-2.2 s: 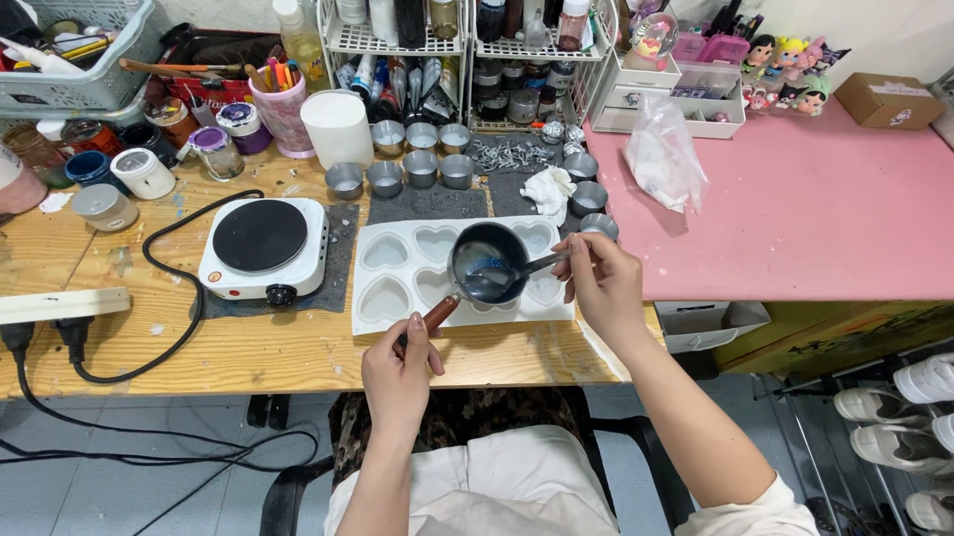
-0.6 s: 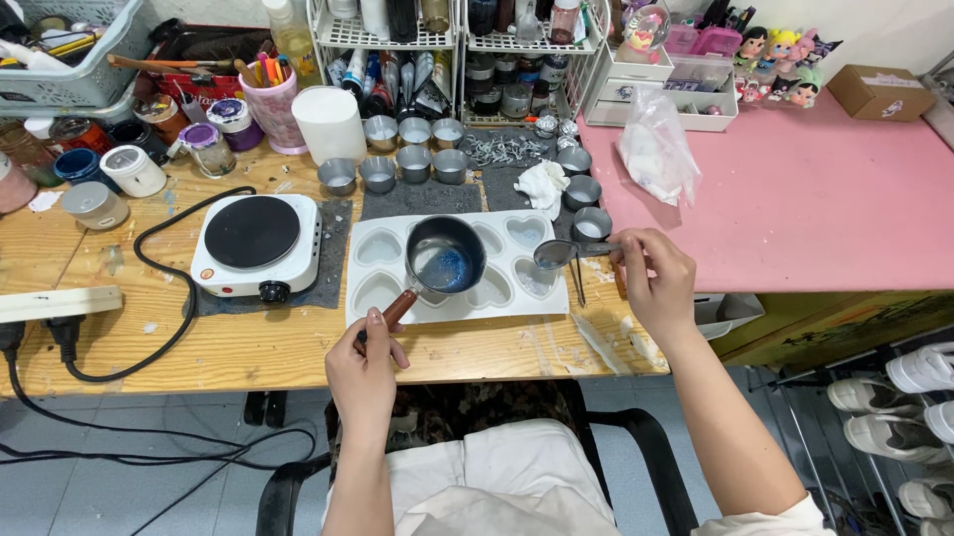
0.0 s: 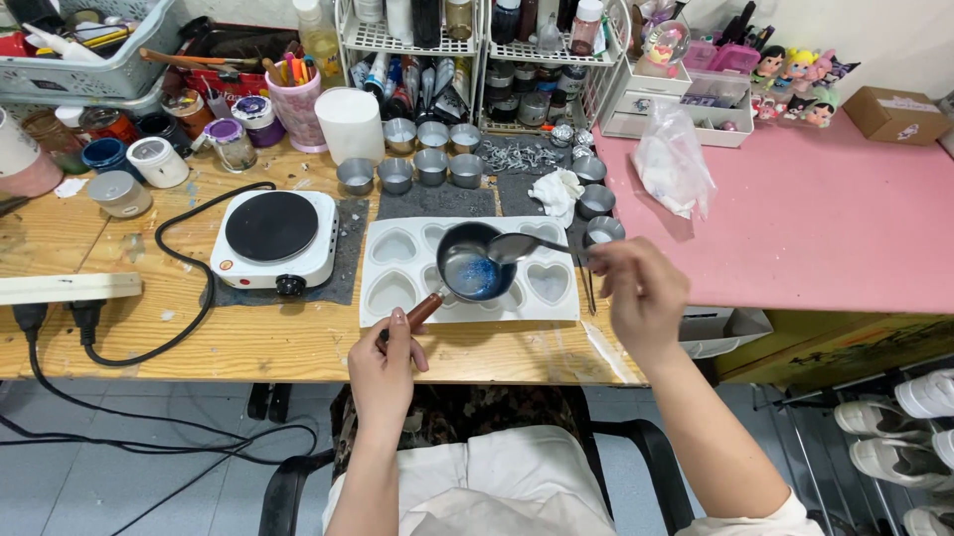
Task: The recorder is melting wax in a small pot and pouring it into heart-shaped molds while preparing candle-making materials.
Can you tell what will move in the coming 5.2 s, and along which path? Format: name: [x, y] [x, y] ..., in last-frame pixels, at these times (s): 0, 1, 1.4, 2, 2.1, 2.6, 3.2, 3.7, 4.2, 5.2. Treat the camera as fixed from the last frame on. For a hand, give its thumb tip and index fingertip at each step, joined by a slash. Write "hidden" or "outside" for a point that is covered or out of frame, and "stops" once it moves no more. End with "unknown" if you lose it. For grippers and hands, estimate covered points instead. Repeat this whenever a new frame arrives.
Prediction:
small metal pot with wooden handle: [475, 262] [484, 269] [484, 270] [485, 272] [481, 272] [406, 256] [396, 253] [416, 253] [415, 247] [377, 256]
metal spoon: [547, 246] [523, 260] [532, 257] [529, 255] [529, 255] [562, 245] [533, 245] [449, 239] [453, 252] [488, 247]
left hand: [402, 311]/[424, 329] [409, 319]/[432, 336] [410, 320]/[432, 336] [411, 318]/[432, 338] [407, 319]/[429, 337] [332, 316]/[361, 323] [320, 318]/[352, 329] [349, 321]/[368, 330] [354, 317]/[370, 326] [318, 326]/[338, 334]
right hand: [614, 250]/[599, 249] [593, 225]/[574, 236] [599, 220]/[581, 233] [593, 211]/[574, 228] [596, 211]/[577, 227] [636, 206]/[616, 218] [589, 244]/[574, 244] [480, 252]/[477, 246] [514, 215]/[498, 229] [534, 233]/[525, 237]

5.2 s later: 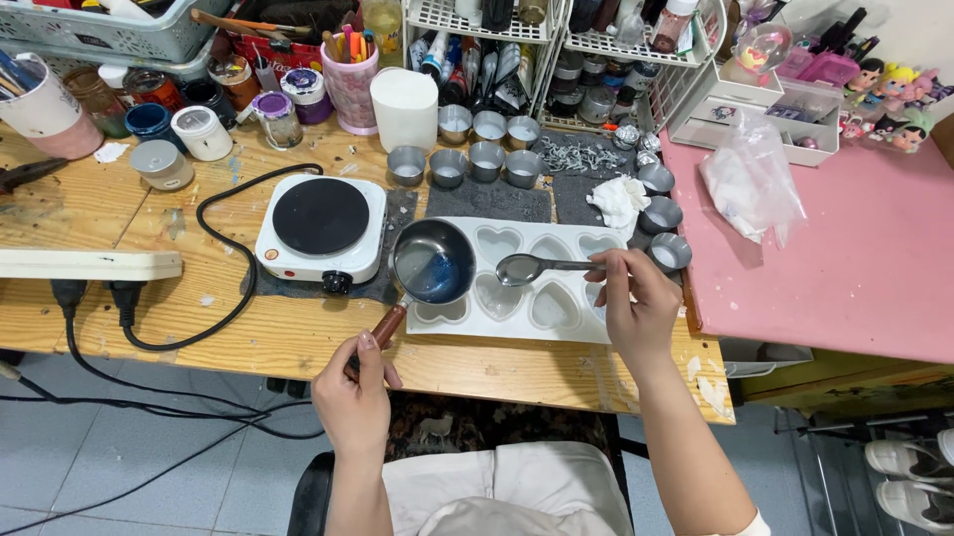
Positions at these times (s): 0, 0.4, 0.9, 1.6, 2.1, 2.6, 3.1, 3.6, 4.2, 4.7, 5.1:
small metal pot with wooden handle: [434, 262] [443, 260] [449, 262] [400, 266] [361, 263] [402, 258] [454, 245] [467, 242] [427, 235] [409, 232] [439, 235]
metal spoon: [556, 265] [535, 241] [493, 265] [503, 245] [483, 265] [514, 230] [491, 242] [506, 239] [557, 205] [548, 212] [543, 204]
left hand: [369, 334]/[386, 342] [375, 327]/[394, 333] [390, 336]/[399, 343] [343, 343]/[357, 348] [299, 350]/[324, 353] [336, 334]/[360, 345] [397, 314]/[408, 320] [404, 310]/[417, 318] [371, 304]/[388, 313] [349, 307]/[371, 316] [377, 306]/[394, 314]
right hand: [611, 256]/[597, 257] [620, 235]/[600, 235] [540, 246]/[532, 249] [579, 201]/[558, 214] [524, 251]/[514, 253] [600, 215]/[580, 215] [533, 237]/[526, 238] [573, 197]/[555, 212] [629, 170]/[610, 181] [585, 203]/[576, 203] [631, 188]/[609, 190]

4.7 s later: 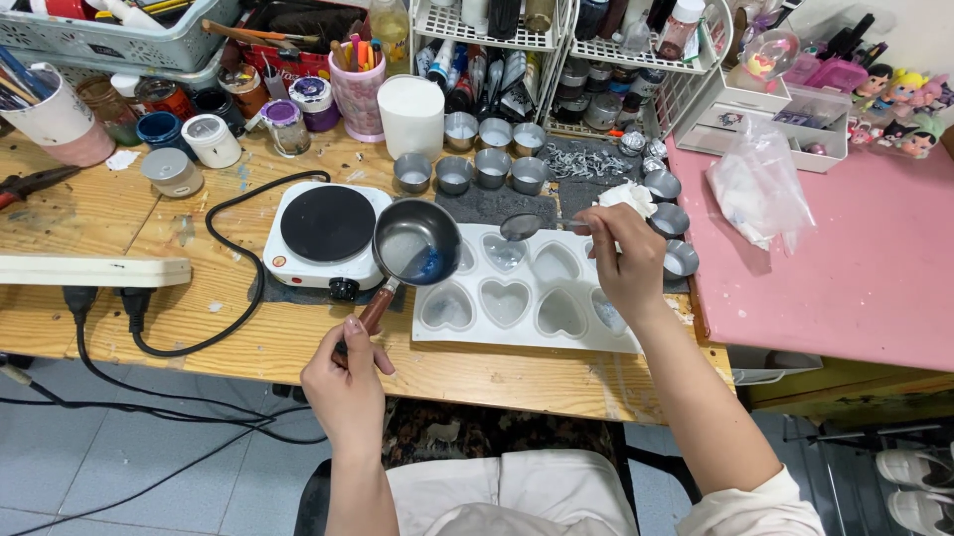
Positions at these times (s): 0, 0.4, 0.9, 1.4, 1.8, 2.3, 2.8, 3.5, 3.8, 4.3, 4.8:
small metal pot with wooden handle: [416, 243] [445, 246] [489, 256] [468, 260] [377, 255] [369, 261] [438, 253] [507, 268] [505, 269] [471, 254] [488, 253]
metal spoon: [555, 223] [550, 215] [528, 258] [521, 245] [506, 223] [489, 230] [531, 219] [538, 266] [557, 253] [609, 240] [607, 245]
left hand: [356, 318]/[378, 326] [384, 316]/[400, 324] [434, 323]/[440, 329] [407, 329]/[422, 338] [320, 342]/[342, 342] [310, 347]/[336, 349] [383, 331]/[396, 334] [441, 333]/[447, 337] [438, 329]/[447, 335] [409, 317]/[420, 326] [430, 312]/[436, 317]
right hand: [593, 215]/[584, 214] [639, 200]/[617, 201] [574, 239]/[567, 245] [596, 202]/[575, 218] [578, 183]/[560, 195] [513, 236]/[512, 231] [615, 211]/[595, 212] [606, 236]/[585, 245] [637, 217]/[614, 229] [664, 235]/[650, 237] [665, 250]/[651, 251]

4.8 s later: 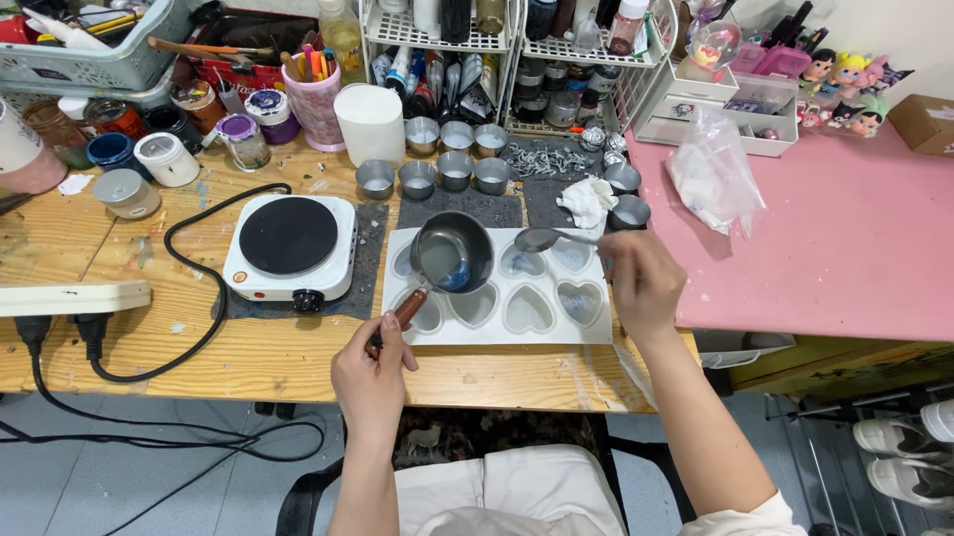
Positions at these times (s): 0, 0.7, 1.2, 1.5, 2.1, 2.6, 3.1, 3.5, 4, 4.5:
small metal pot with wooden handle: [452, 253] [511, 230] [533, 234] [546, 229] [556, 228] [538, 228] [505, 240] [489, 246] [366, 233] [315, 224]
metal spoon: [568, 238] [583, 226] [586, 238] [590, 248] [601, 254] [591, 250] [577, 248] [550, 253] [413, 241] [355, 233]
left hand: [395, 316]/[404, 321] [465, 294]/[461, 293] [495, 303]/[473, 301] [503, 304]/[481, 291] [505, 303]/[485, 287] [494, 308]/[476, 290] [457, 291]/[461, 298] [416, 285]/[440, 301] [285, 307]/[325, 312] [251, 295]/[294, 298]
right hand: [623, 239]/[610, 241] [655, 236]/[640, 233] [629, 268]/[616, 258] [624, 279]/[612, 266] [630, 284]/[619, 270] [631, 289]/[617, 273] [630, 279]/[618, 265] [611, 281]/[597, 266] [480, 278]/[466, 259] [398, 264]/[383, 243]

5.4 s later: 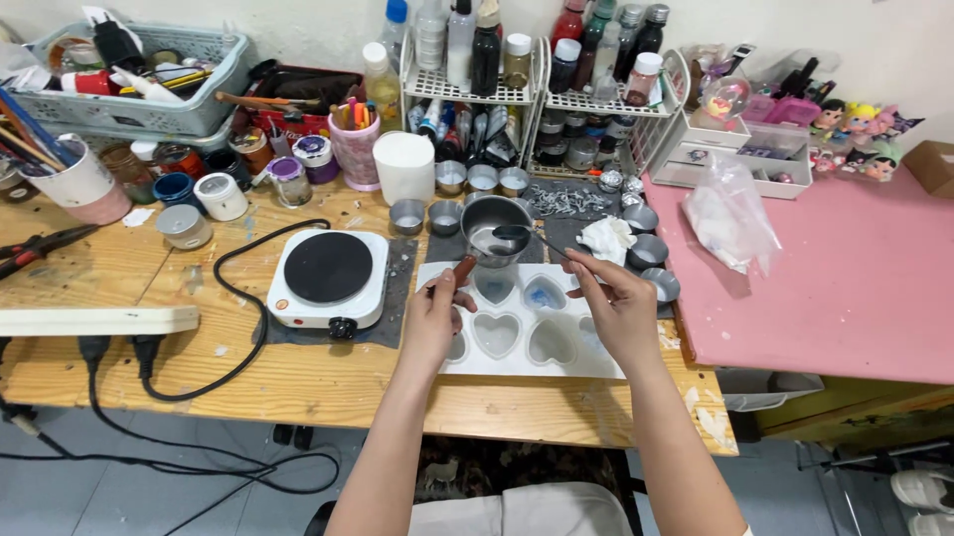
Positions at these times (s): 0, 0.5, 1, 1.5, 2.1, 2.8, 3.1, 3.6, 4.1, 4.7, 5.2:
small metal pot with wooden handle: [495, 231] [550, 234] [562, 229] [569, 228] [573, 217] stops
metal spoon: [543, 243] [589, 237] [607, 223] [608, 219] [606, 210] stops
clear zip bag of white wax: [730, 214] [730, 214] [730, 214] [730, 214] [730, 214] [718, 193] [750, 222] [621, 350] [560, 383] [552, 370] [542, 329]
left hand: [447, 270]/[469, 283] [547, 272]/[551, 279] [629, 260]/[623, 259] [644, 227]/[662, 226] [680, 294]/[692, 292] [623, 261]/[628, 256] [657, 279]/[655, 266] [586, 307]/[594, 300] [526, 289]/[550, 277] [511, 295]/[514, 271] [507, 299]/[464, 281]
right hand: [577, 269]/[569, 249] [621, 248]/[612, 236] [639, 230]/[629, 216] [641, 214]/[636, 208] [636, 194]/[637, 181] [732, 226]/[758, 222] [821, 230]/[823, 231] [728, 369]/[744, 347] [594, 412]/[590, 404] [579, 413]/[571, 392] [616, 329]/[615, 306]

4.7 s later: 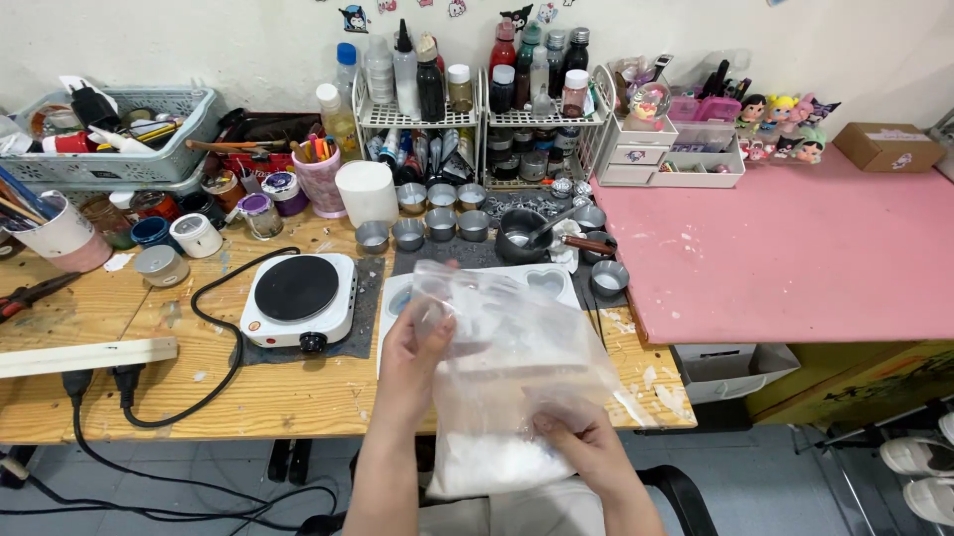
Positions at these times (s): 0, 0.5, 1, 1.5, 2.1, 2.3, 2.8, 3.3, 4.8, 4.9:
clear zip bag of white wax: [514, 387] [496, 348] [473, 350] [471, 360] [466, 395] [468, 396] [489, 378] [495, 393] [491, 392] [486, 390]
left hand: [448, 317]/[450, 294] [439, 321]/[399, 308] [446, 316]/[455, 315] [458, 350]/[470, 349] [468, 406]/[461, 407] [454, 395]/[453, 406] [424, 370]/[420, 405] [431, 387]/[419, 403] [456, 364]/[472, 363] [448, 356]/[468, 351]
right hand: [542, 427]/[534, 407] [552, 340]/[550, 317] [482, 405]/[476, 352] [458, 385]/[486, 383] [436, 435]/[478, 408] [463, 419]/[467, 409] [550, 344]/[537, 343] [554, 371]/[555, 338] [479, 371]/[481, 352] [486, 377]/[488, 358]

